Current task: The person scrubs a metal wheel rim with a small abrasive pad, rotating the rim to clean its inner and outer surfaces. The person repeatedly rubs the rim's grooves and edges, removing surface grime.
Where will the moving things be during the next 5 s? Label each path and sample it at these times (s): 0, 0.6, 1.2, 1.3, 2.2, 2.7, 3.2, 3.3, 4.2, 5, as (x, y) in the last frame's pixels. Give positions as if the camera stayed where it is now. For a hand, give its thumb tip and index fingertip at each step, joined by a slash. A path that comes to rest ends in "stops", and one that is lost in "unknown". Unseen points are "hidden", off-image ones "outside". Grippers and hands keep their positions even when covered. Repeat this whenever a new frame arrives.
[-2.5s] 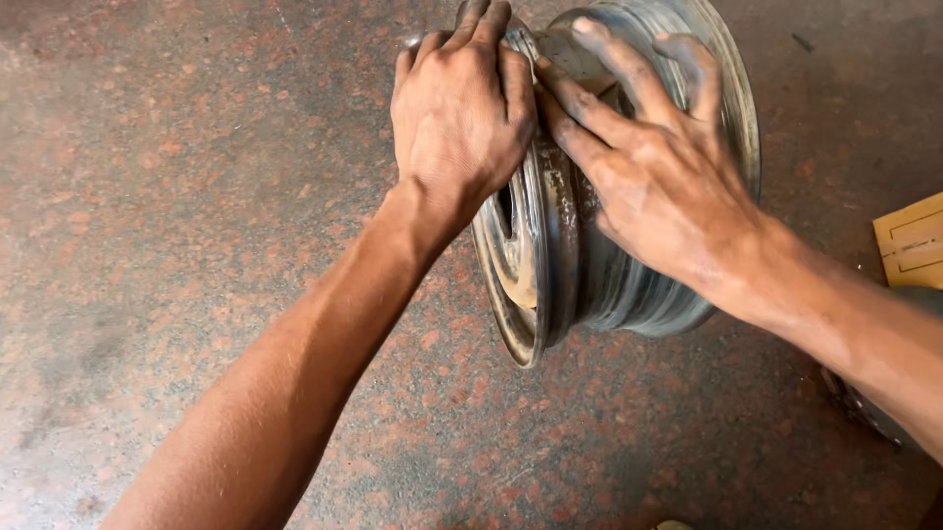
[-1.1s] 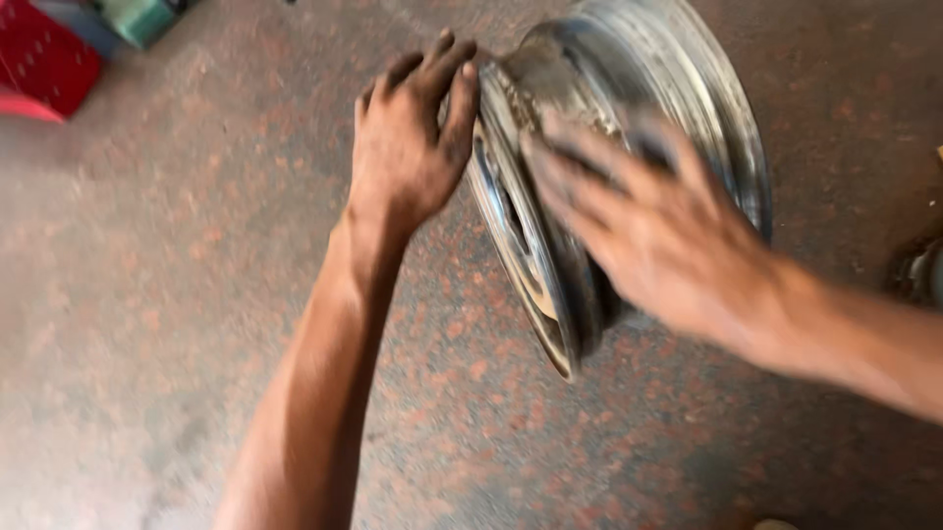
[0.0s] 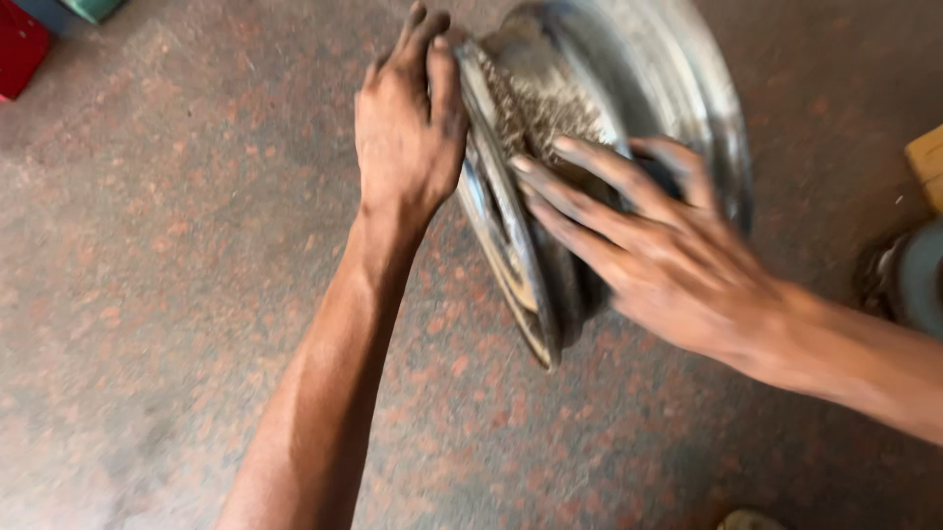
metal wheel rim: (601, 162) (598, 164) (585, 168) (574, 170) (583, 182) (590, 182) (584, 185) (585, 182) (573, 183) (575, 181)
small pinkish sandpaper piece: hidden hidden hidden hidden (518, 79) (546, 150) (521, 84) (536, 156) (559, 99) (528, 141)
left hand: (439, 44)/(438, 11) (440, 59)/(435, 22) (425, 71)/(428, 33) (438, 71)/(431, 30) (441, 96)/(438, 46) (457, 111)/(445, 47) (450, 107)/(445, 53) (449, 114)/(440, 51) (436, 89)/(436, 52) (450, 108)/(439, 47)
right hand: (619, 250)/(544, 210) (576, 224)/(524, 195) (594, 197)/(520, 176) (586, 196)/(509, 159) (509, 105)/(502, 105) (544, 167)/(550, 150) (516, 114)/(526, 117) (522, 162)/(519, 151) (550, 110)/(572, 128) (506, 148)/(513, 148)

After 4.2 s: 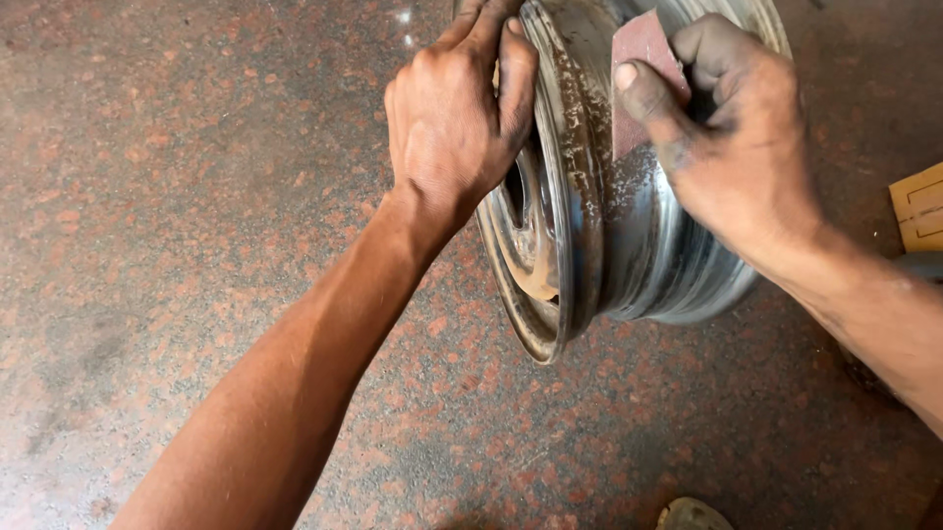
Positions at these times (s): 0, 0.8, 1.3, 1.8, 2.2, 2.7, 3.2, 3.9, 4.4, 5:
metal wheel rim: (631, 165) (635, 164) (638, 173) (645, 166) (653, 167) (645, 169) (642, 160) (661, 163) (647, 177) (633, 167)
small pinkish sandpaper piece: (642, 71) (597, 110) (603, 63) (607, 92) (612, 93) (598, 46) (600, 113) (587, 130) (575, 82) (574, 76)
left hand: (512, 32)/outside (523, 56)/outside (521, 69)/(518, 16) (531, 67)/(527, 6) (537, 77)/(539, 7) (539, 67)/outside (537, 85)/(525, 10) (545, 87)/(538, 28) (531, 101)/(522, 34) (504, 39)/outside
right hand: (629, 82)/(648, 105) (570, 114)/(581, 114) (584, 75)/(590, 85) (585, 108)/(602, 113) (595, 111)/(593, 94) (583, 157)/(613, 175) (591, 127)/(605, 120) (585, 129)/(599, 105) (559, 85)/(567, 71) (559, 84)/(580, 85)

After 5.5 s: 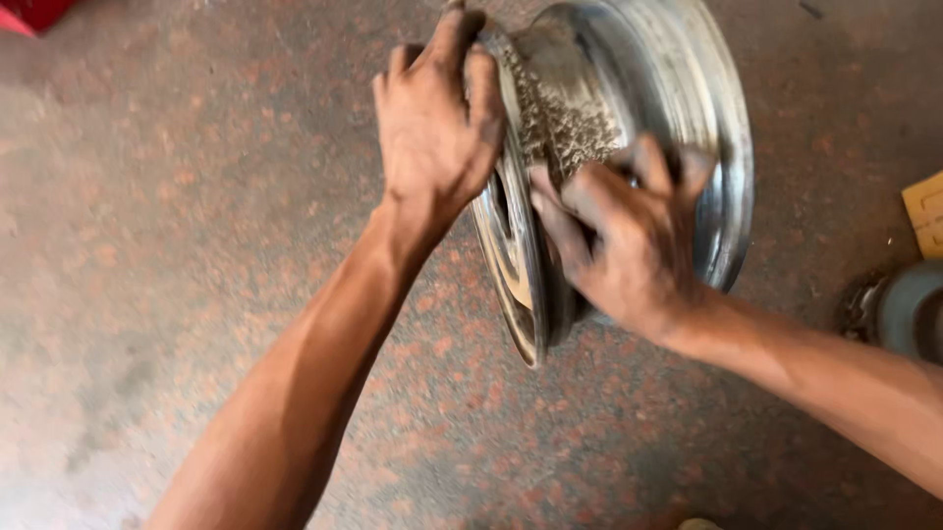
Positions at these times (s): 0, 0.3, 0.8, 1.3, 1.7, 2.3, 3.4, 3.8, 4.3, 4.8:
metal wheel rim: (611, 165) (603, 153) (606, 161) (601, 176) (605, 160) (598, 167) (610, 176) (619, 176) (615, 183) (625, 180)
small pinkish sandpaper piece: (544, 183) (536, 157) (539, 156) (538, 111) (541, 158) (551, 150) (586, 77) (544, 160) (540, 231) (563, 226)
left hand: (475, 40)/(480, 6) (469, 36)/(469, 5) (463, 37)/(473, 12) (471, 64)/(473, 42) (469, 53)/(473, 13) (479, 76)/(476, 34) (479, 34)/(478, 17) (478, 38)/(479, 15) (476, 27)/(480, 20) unknown
right hand: (531, 167)/(568, 192) (526, 170)/(562, 186) (528, 174)/(558, 181) (535, 125)/(547, 99) (532, 176)/(557, 172) (535, 150)/(557, 140) (595, 90)/(607, 87) (572, 188)/(565, 162) (552, 257)/(534, 208) (546, 265)/(564, 199)

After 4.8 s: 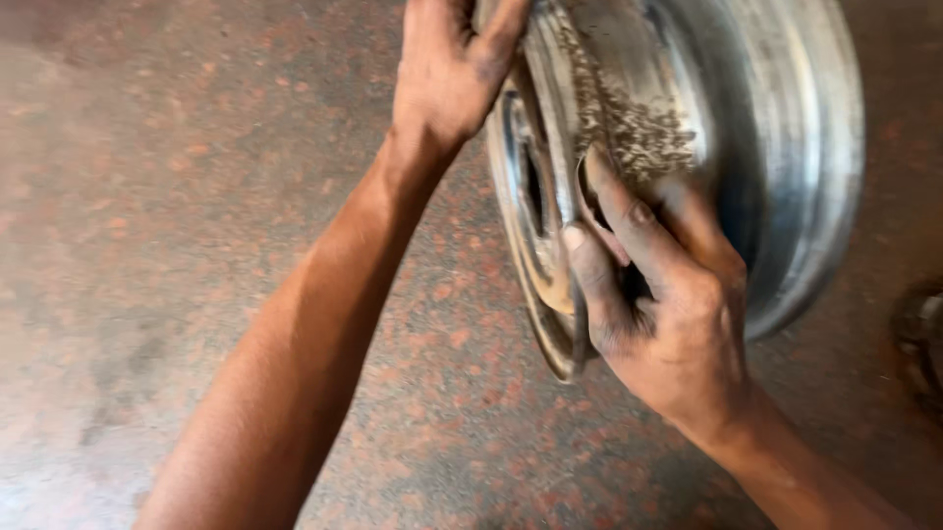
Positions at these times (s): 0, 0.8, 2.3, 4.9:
small pinkish sandpaper piece: (597, 209) (544, 47) (580, 195) (540, 133)
right hand: (575, 250)/(599, 180) (542, 108)/(547, 30) (570, 233)/(575, 192) (582, 168)/(537, 148)

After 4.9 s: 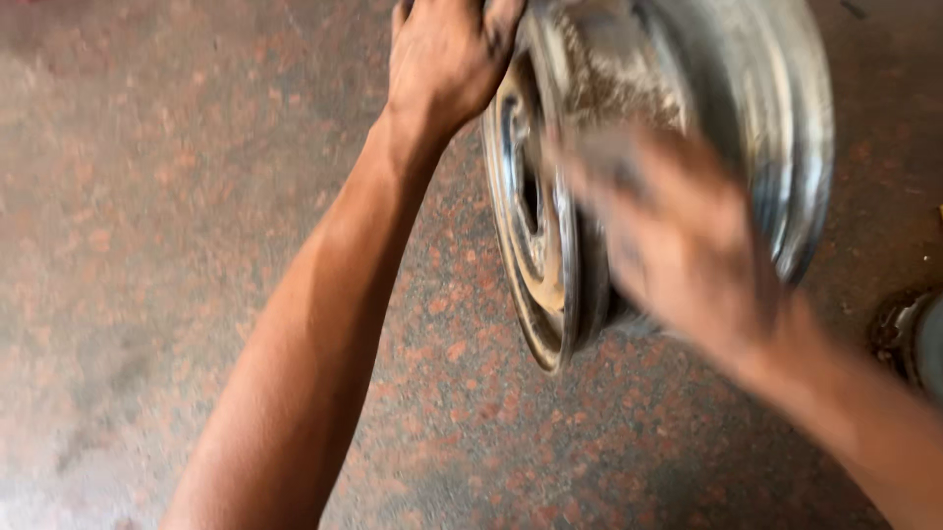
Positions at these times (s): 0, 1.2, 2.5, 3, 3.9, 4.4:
metal wheel rim: hidden (660, 196) (675, 204) (682, 220) (693, 218) (677, 199)
small pinkish sandpaper piece: (560, 147) (555, 108) (571, 111) (566, 146) (573, 158) (572, 166)
right hand: (600, 182)/(559, 162) (623, 170)/(560, 141) (624, 158)/(562, 125) (629, 185)/(573, 172) (629, 160)/(568, 159) (634, 169)/(571, 164)

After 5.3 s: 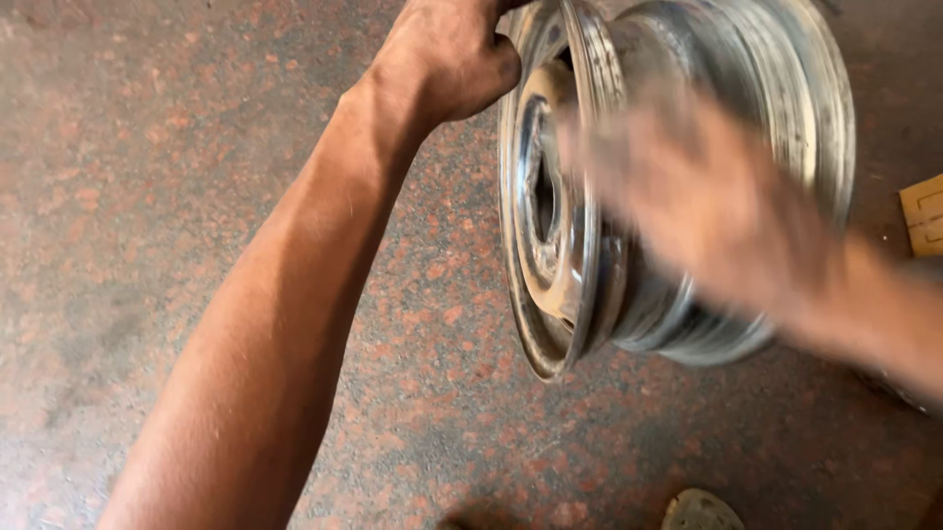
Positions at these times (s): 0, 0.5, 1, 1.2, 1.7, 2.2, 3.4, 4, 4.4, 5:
metal wheel rim: (672, 180) (663, 210) (668, 213) (665, 202) (664, 210) (677, 201) (692, 211) (695, 218) (710, 211) (708, 215)
small pinkish sandpaper piece: (578, 135) (584, 93) (599, 209) (564, 142) (569, 113) (612, 186) (593, 176) (591, 148) (610, 71) (610, 69)
left hand: (496, 56)/(542, 13) (494, 80)/(560, 2) (478, 80)/(554, 11) (511, 59)/(554, 7) (501, 68)/(553, 13) (494, 67)/(556, 14) (514, 79)/(569, 29) (516, 85)/(578, 41) (600, 183)/(567, 43) (601, 201)/(524, 10)
right hand: (607, 164)/(574, 142) (622, 198)/(580, 167) (574, 232)/(547, 207) (565, 207)/(542, 173) (583, 191)/(550, 175) (582, 233)/(554, 195) (622, 138)/(581, 67) (623, 183)/(600, 128) (624, 130)/(609, 86) (632, 156)/(606, 96)

